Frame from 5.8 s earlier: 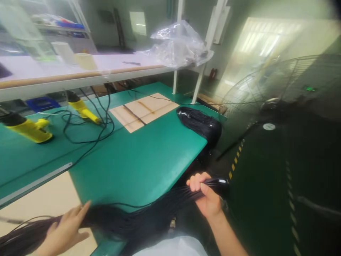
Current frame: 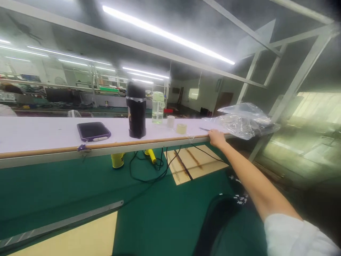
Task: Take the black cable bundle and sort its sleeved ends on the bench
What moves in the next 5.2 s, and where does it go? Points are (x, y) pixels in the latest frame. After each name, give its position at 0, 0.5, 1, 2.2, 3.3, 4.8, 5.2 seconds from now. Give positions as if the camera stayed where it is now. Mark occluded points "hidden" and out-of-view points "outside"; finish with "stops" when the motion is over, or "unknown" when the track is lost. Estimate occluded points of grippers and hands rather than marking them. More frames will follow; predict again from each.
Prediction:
long black cable bundle: (214, 220) (214, 220) (214, 220) (210, 209) stops
small metal snips: (206, 129) (225, 166) (254, 220) (245, 198) stops

